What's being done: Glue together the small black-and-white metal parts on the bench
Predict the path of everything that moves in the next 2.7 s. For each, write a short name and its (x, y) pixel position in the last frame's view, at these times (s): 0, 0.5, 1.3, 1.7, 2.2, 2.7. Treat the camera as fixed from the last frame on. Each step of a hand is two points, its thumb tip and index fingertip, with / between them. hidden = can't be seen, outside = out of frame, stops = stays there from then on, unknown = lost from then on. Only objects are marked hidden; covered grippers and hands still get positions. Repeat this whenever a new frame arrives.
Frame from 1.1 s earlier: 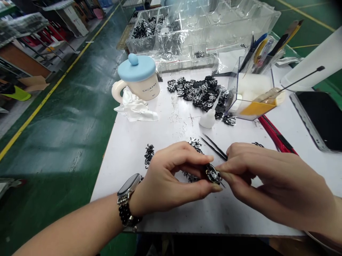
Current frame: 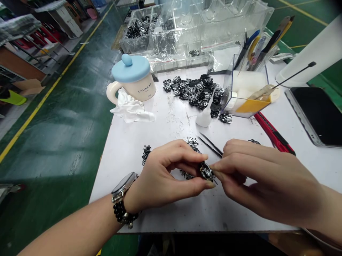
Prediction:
left hand: (209, 190)/(215, 160) (210, 187)/(213, 160) (204, 180)/(205, 159) (210, 191)/(206, 158) (212, 189)/(209, 161) (210, 190)/(211, 159)
right hand: (221, 169)/(215, 175) (219, 172)/(213, 177) (215, 175)/(206, 177) (217, 175)/(206, 176) (223, 178)/(208, 171) (228, 180)/(207, 170)

